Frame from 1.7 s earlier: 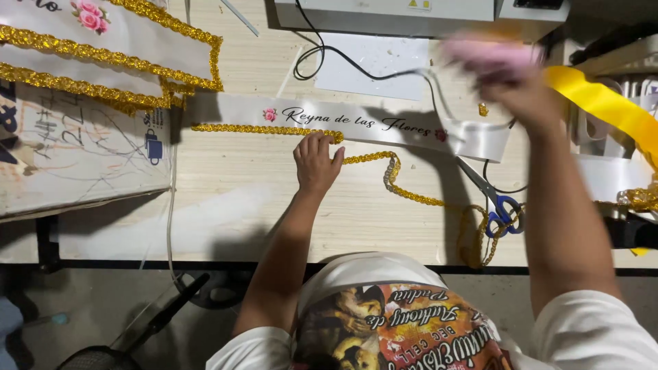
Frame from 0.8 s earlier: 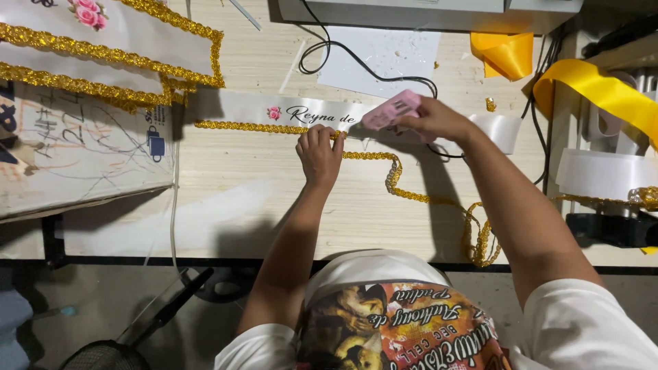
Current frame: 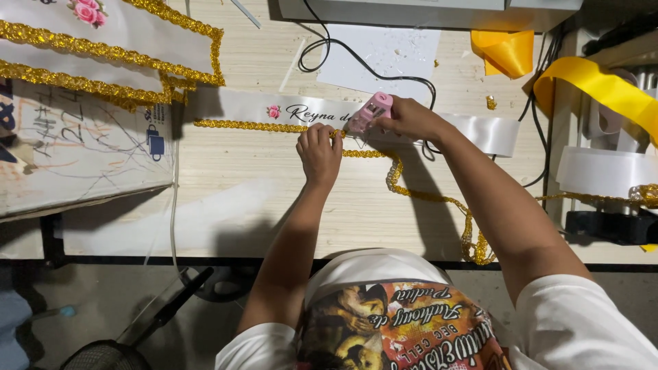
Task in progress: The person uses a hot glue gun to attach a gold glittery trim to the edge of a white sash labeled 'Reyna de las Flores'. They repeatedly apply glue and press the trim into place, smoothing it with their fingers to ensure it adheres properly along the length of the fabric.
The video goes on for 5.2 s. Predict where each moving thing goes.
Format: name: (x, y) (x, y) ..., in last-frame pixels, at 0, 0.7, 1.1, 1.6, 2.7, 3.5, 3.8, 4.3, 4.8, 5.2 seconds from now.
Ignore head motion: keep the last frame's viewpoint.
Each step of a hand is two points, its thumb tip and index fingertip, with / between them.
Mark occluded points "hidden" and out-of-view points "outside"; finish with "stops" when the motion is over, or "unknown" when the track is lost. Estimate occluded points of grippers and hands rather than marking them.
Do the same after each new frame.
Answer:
pink hot glue gun: (372, 112) (373, 113) (381, 115) (397, 116) (423, 128) (451, 54) (453, 59) stops
gold glittery trim: (362, 153) (362, 153) (362, 153) (362, 153) (363, 152) (361, 151) (361, 151) (359, 155) (369, 150) (374, 143)
right hand: (373, 124)/(379, 118) (376, 125)/(382, 120) (385, 126)/(391, 119) (402, 128)/(406, 122) (425, 142)/(431, 131) (446, 71)/(453, 54) (445, 113)/(454, 100) (351, 164)/(352, 158) (408, 167)/(396, 160) (417, 153)/(422, 156)

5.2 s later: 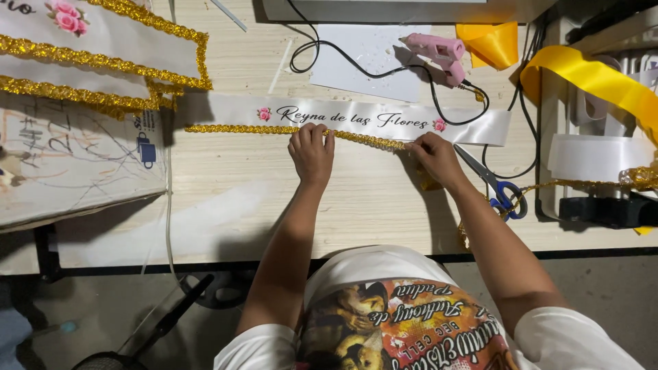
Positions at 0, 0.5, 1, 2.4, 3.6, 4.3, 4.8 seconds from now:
left hand: (332, 133)/(324, 128) (332, 133)/(323, 128) (332, 134)/(323, 128) (330, 137)/(325, 128) (350, 157)/(344, 137) stops
right hand: (408, 148)/(414, 151) (406, 136)/(415, 138) (405, 137)/(416, 135) (381, 155)/(381, 134) (376, 155)/(380, 134) (391, 147)/(396, 134) (393, 148)/(396, 137)

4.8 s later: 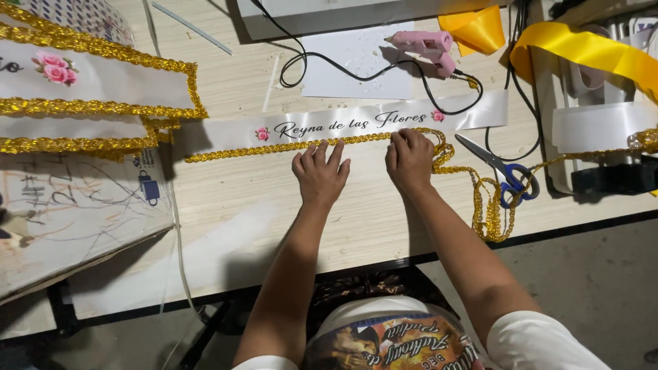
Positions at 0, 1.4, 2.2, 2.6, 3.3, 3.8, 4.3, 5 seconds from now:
left hand: (347, 159)/(340, 141) (344, 159)/(339, 141) (341, 159)/(339, 142) (340, 159)/(338, 141) (337, 158)/(337, 140) (336, 158)/(336, 141) (337, 159)/(336, 142) (261, 147)/(232, 157)
right hand: (393, 145)/(394, 134) (369, 160)/(366, 142) (393, 153)/(391, 140) (407, 143)/(408, 133) (370, 161)/(365, 143) (385, 157)/(383, 142) (387, 160)/(384, 140) (406, 147)/(406, 135)

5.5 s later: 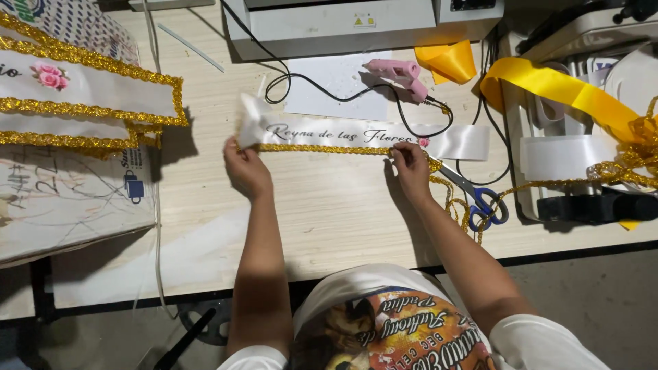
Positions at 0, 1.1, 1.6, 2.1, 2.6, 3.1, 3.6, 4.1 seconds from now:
white 'Reyna de las Flores' sash: (334, 135) (295, 130) (297, 134) (296, 133) (293, 132) (295, 135) (297, 133) (300, 132)
gold glittery trim: (350, 150) (356, 151) (363, 154) (365, 152) (368, 151) (357, 162) (362, 163) (364, 157)
left hand: (244, 147)/(231, 139) (331, 157)/(335, 148) (329, 158)/(333, 150) (330, 154)/(331, 149) (328, 153)/(326, 147) (360, 176)/(347, 163) (332, 156)/(329, 151) (328, 151)/(328, 145)
right hand: (395, 152)/(397, 145) (394, 160)/(396, 149) (415, 170)/(422, 158) (437, 164)/(441, 161) (369, 187)/(370, 184) (328, 210)/(326, 200) (408, 163)/(410, 155) (406, 175)/(411, 165)

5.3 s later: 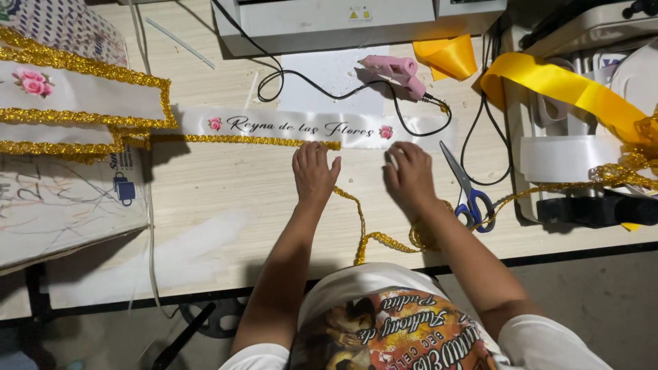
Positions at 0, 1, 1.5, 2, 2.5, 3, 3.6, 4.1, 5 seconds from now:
pink hot glue gun: (396, 71) (386, 64) (389, 64) (390, 126) (376, 130) (366, 131) (377, 77) (369, 63) (348, 57)
gold glittery trim: (347, 195) (345, 197) (345, 196) (344, 195) (345, 195) (345, 195) (349, 196) (347, 191) (347, 177)
right hand: (386, 166)/(387, 156) (395, 78)/(399, 61) (395, 80)/(399, 65) (396, 137)/(394, 125) (384, 142)/(381, 130) (374, 141)/(374, 126) (378, 92)/(379, 74) (366, 78)/(368, 62) (350, 66)/(341, 48)

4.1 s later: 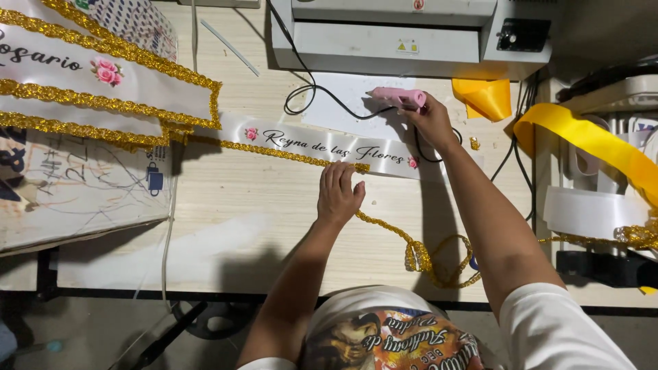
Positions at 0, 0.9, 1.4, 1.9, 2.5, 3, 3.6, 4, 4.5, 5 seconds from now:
pink hot glue gun: (403, 99) (389, 93) (407, 93) (407, 93) (395, 90) (398, 98) (396, 97) (403, 94) (585, 23) (410, 142)
gold glittery trim: (368, 219) (369, 205) (372, 203) (310, 153) (366, 193) (373, 198) (373, 199) (372, 200) (373, 201) (367, 201)
long translucent glue stick: (229, 47) (229, 47) (228, 36) (244, 48) (468, 87) (471, 98) (461, 104) (471, 105) outside (486, 102)
left hand: (360, 180)/(352, 166) (357, 178)/(351, 164) (364, 185)/(359, 165) (353, 175)/(349, 157) (356, 172)/(349, 158) (358, 175)/(353, 160) (359, 175)/(356, 162) (358, 176)/(357, 163) (363, 173)/(354, 160) (353, 163)/(349, 158)
right hand: (400, 114)/(404, 99) (392, 103)/(388, 87) (250, 61)/(248, 47) (251, 71)/(254, 60) (425, 77)/(424, 78) (430, 94)/(430, 94) (412, 103)/(426, 88) (414, 108)/(416, 96) (581, 15)/(593, 7) (424, 156)/(415, 148)

